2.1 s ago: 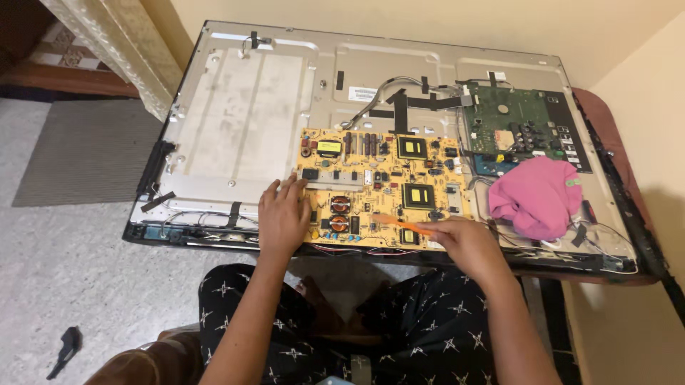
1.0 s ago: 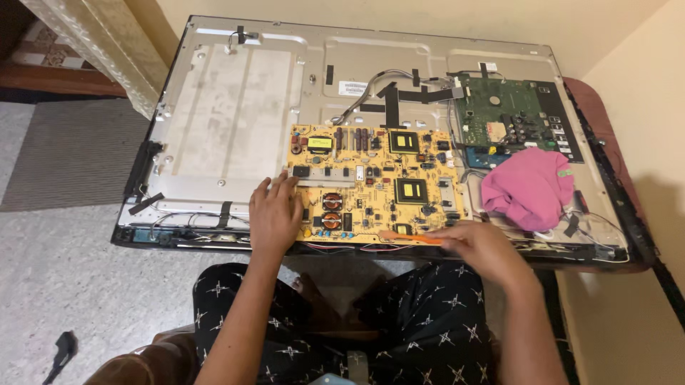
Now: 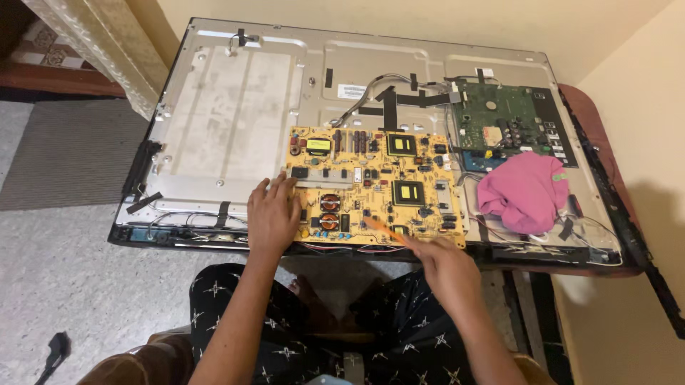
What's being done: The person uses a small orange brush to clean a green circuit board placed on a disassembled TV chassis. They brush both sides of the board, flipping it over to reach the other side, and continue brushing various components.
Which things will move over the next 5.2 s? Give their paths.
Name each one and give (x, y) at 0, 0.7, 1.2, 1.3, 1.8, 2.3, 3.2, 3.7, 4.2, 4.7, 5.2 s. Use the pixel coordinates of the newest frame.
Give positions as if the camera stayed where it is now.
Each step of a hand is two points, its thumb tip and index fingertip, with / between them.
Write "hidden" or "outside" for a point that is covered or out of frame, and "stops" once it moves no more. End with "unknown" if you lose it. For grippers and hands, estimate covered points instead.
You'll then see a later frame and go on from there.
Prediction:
small orange brush: (391, 233) (380, 216) (376, 225) (374, 211) (381, 235) (378, 235) (380, 222) (403, 248) (422, 236) (425, 223) (427, 225)
right hand: (421, 255)/(406, 239) (408, 236)/(393, 223) (408, 245)/(394, 232) (402, 230)/(388, 217) (407, 257)/(396, 243) (400, 260)/(391, 243) (405, 240)/(394, 227) (424, 270)/(417, 256) (447, 250)/(440, 238) (450, 228)/(439, 219) (452, 233)/(441, 227)

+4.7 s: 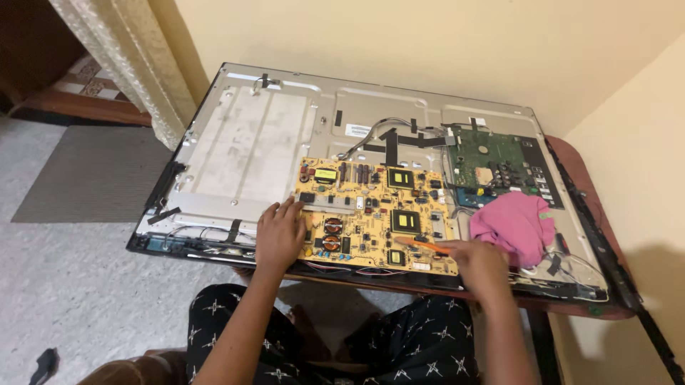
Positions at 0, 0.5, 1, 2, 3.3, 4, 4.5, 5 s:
small orange brush: (426, 245) (428, 248) (429, 251) (422, 264) (416, 248) (418, 227) stops
right hand: (449, 250)/(439, 242) (451, 256)/(441, 250) (452, 260)/(442, 251) (444, 272)/(434, 265) (439, 263)/(428, 253) (427, 250)/(425, 233) (425, 243)/(424, 230) (423, 242)/(423, 228)

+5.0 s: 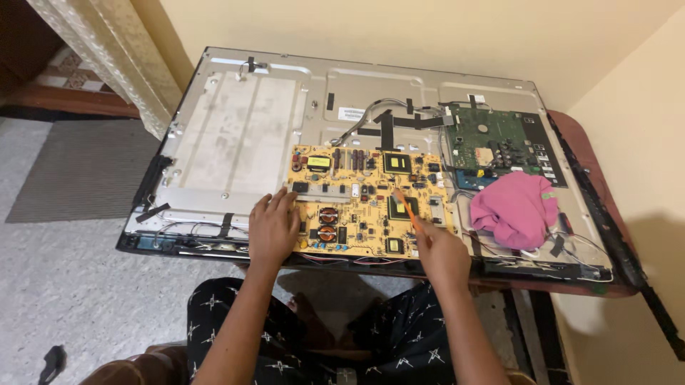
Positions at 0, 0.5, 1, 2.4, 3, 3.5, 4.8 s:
small orange brush: (411, 214) (425, 222) (430, 229) (421, 235) (436, 236) (433, 242) (481, 261)
right hand: (418, 231)/(418, 216) (435, 244)/(434, 228) (439, 253)/(439, 237) (450, 252)/(435, 240) (462, 248)/(451, 236) (460, 254)/(447, 243) (499, 277)/(497, 261)

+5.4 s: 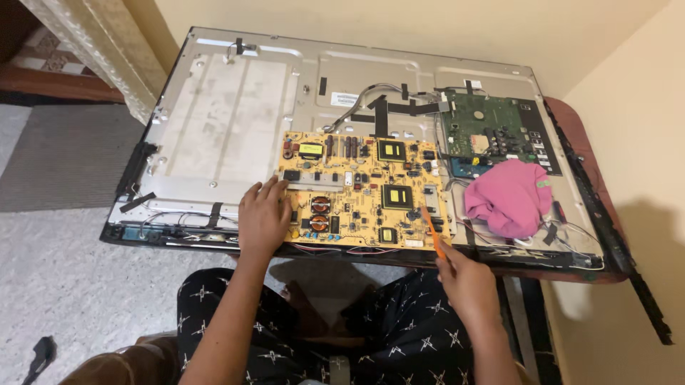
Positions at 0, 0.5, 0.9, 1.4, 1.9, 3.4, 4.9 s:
small orange brush: (433, 234) (429, 205) (439, 203) (442, 209) (452, 223) (450, 233) (432, 198)
right hand: (439, 261)/(441, 239) (434, 224)/(437, 209) (446, 227)/(445, 207) (450, 229)/(450, 213) (459, 248)/(462, 232) (480, 250)/(466, 236) (441, 218)/(438, 203)

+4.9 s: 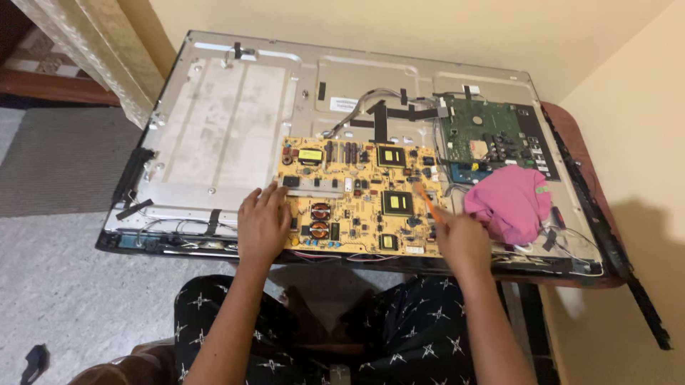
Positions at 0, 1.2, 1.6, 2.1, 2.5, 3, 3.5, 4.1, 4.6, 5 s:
small orange brush: (430, 204) (418, 166) (432, 184) (436, 183) (433, 160) (435, 160) (414, 175) (396, 165) (394, 168) (378, 173)
right hand: (439, 225)/(436, 210) (425, 177)/(421, 169) (442, 203)/(437, 187) (446, 201)/(443, 187) (440, 172)/(438, 166) (444, 174)/(441, 162) (426, 191)/(423, 181) (407, 178)/(401, 170) (403, 184)/(400, 178) (392, 192)/(387, 181)

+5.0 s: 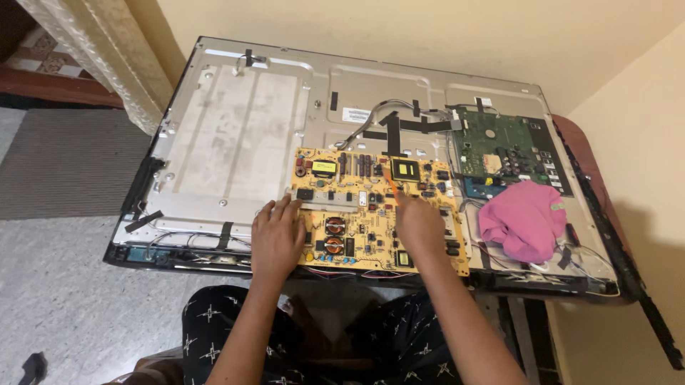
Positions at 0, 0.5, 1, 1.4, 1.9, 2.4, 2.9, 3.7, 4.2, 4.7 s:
small orange brush: (392, 185) (390, 185) (394, 188) (385, 171) (375, 172) (373, 168) (374, 165) (372, 188) (371, 181) (363, 181)
right hand: (406, 206)/(401, 194) (397, 210)/(397, 199) (402, 212)/(401, 203) (393, 188)/(389, 182) (384, 191)/(379, 181) (384, 188)/(378, 177) (379, 182)/(377, 172) (380, 209)/(380, 201) (378, 202)/(377, 195) (371, 198)/(370, 193)

